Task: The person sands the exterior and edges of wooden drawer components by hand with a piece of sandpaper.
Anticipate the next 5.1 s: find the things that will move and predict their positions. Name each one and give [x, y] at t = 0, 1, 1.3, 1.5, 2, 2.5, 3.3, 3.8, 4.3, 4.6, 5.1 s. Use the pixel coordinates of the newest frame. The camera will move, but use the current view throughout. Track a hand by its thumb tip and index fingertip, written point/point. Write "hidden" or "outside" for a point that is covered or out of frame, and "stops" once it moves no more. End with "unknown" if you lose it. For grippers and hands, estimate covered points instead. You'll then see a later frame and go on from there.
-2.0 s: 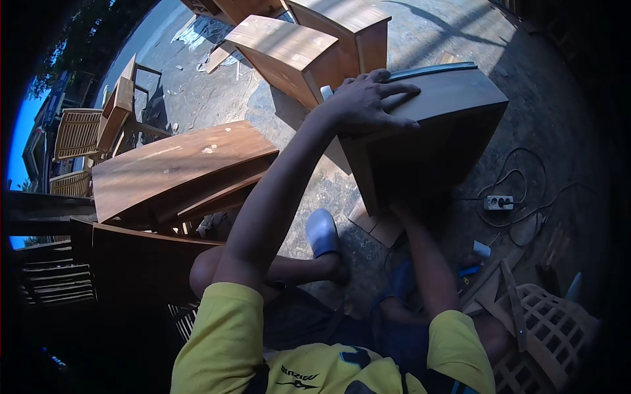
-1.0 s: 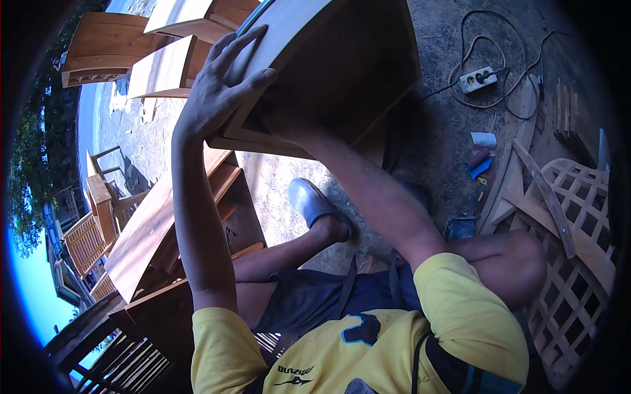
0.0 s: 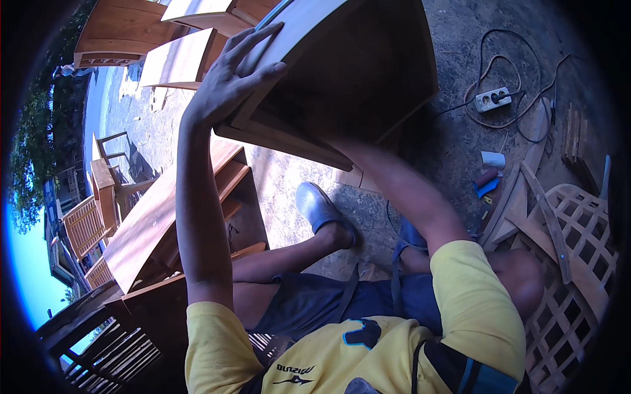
wooden drawer with metal slide rail: [333, 71] [332, 79] [325, 83] [327, 84] [320, 86] [327, 85] [327, 84] [325, 83] [323, 86] [332, 80] [335, 76]
left hand: [284, 69]/[275, 25] [298, 75]/[282, 25] [299, 76]/[278, 29] [306, 77]/[285, 28] [306, 86]/[281, 35] [311, 79]/[289, 27] [309, 83]/[281, 41] [313, 80]/[288, 31] [312, 84]/[288, 32] [304, 90]/[287, 36] [309, 92]/[292, 34]

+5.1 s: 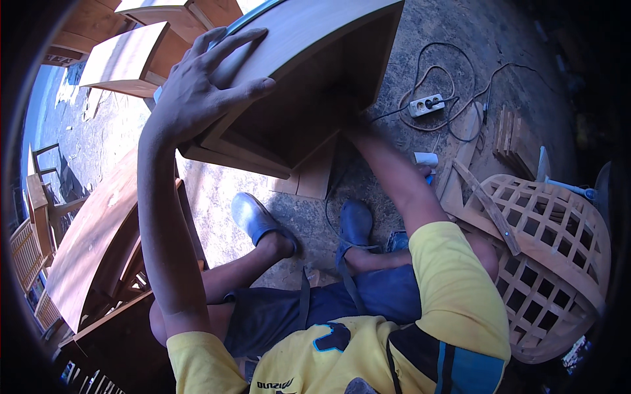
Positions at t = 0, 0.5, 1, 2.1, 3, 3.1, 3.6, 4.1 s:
wooden drawer with metal slide rail: [294, 79] [290, 87] [293, 87] [302, 67] [302, 87] [305, 89] [308, 107] [312, 100]
left hand: [268, 92]/[256, 34] [269, 95]/[256, 39] [268, 87]/[254, 30] [275, 87]/[265, 38] [304, 105]/[289, 47] [308, 107]/[291, 50] [325, 119]/[306, 60] [258, 76]/[251, 55]
right hand: [323, 93]/[320, 82] [332, 103]/[328, 92] [321, 104]/[316, 93] [337, 70]/[341, 62] [316, 45]/[294, 37] [357, 34]/[338, 25] [325, 77]/[300, 67] [363, 77]/[352, 60]

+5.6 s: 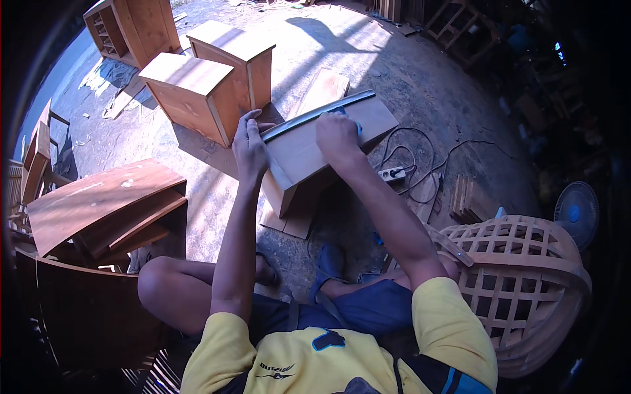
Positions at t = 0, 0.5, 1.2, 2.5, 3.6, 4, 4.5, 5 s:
blue-backed piece of sandpaper: [347, 121] [309, 150] [389, 101] [268, 130] [298, 229] [292, 166] [285, 133] [290, 147]
left hand: [250, 120]/[260, 114] [250, 126]/[261, 115] [264, 126]/[270, 117] [253, 132]/[265, 137] stops
right hand: [323, 125]/[327, 125] [320, 158]/[307, 150] [397, 100]/[394, 98] [266, 158]/[262, 147] [309, 229]/[302, 217] [292, 159]/[290, 159] [295, 139]/[289, 139] [297, 151]/[290, 151]

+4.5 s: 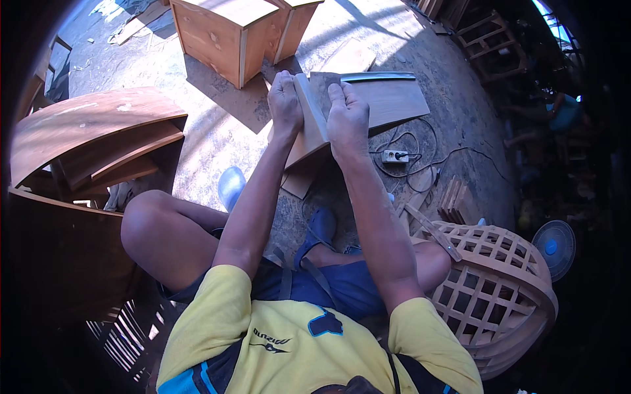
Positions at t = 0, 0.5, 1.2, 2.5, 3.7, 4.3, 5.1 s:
wooden drawer with metal slide rail: [353, 114] [348, 116] [351, 114] [344, 112] [342, 118] [347, 102] [333, 115]
blue-backed piece of sandpaper: [325, 85] [326, 100] [326, 105] [303, 105] hidden hidden hidden
left hand: [285, 74]/[297, 87] [282, 75]/[292, 86] [281, 73]/[291, 85] [274, 72]/[283, 86] [270, 99]/[283, 106] [310, 112]/[309, 95] [318, 117]/[323, 84]
right hand: [335, 93]/[326, 92] [334, 106]/[324, 105] [325, 110]/[324, 105] [299, 109]/[297, 100] [292, 156]/[305, 145] [401, 53]/[394, 53] [389, 63]/[372, 60]

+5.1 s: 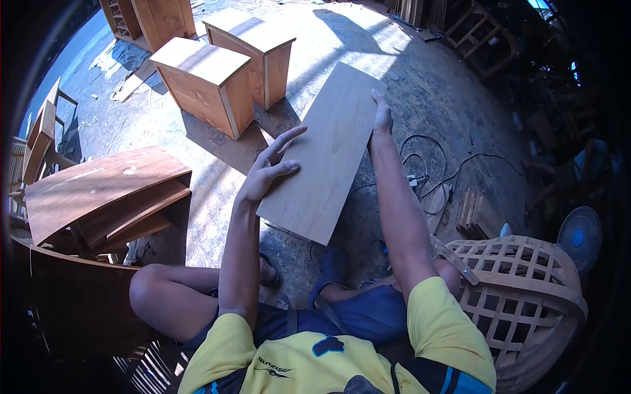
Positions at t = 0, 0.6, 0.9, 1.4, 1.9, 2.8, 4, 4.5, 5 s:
wooden drawer with metal slide rail: [323, 158] [321, 164] [332, 160] [329, 161] [322, 173] [322, 167] [319, 171] stops
blue-backed piece of sandpaper: hidden [388, 127] [353, 130] [369, 90] [329, 203] [309, 220] [292, 225] [286, 219] [306, 225]
left hand: [300, 168]/[304, 130] [304, 164]/[304, 132] [305, 159]/[307, 133] [303, 162]/[303, 138] [297, 157]/[300, 140] [297, 237]/[321, 220] [295, 228]/[290, 212] [306, 237]/[286, 216] [314, 246]/[303, 225]
right hand: [375, 89]/[359, 89] [380, 131]/[390, 116] [351, 144]/[345, 136] [366, 101]/[362, 96] [338, 217]/[331, 208] [327, 156]/[325, 141] [329, 156]/[328, 142] unknown

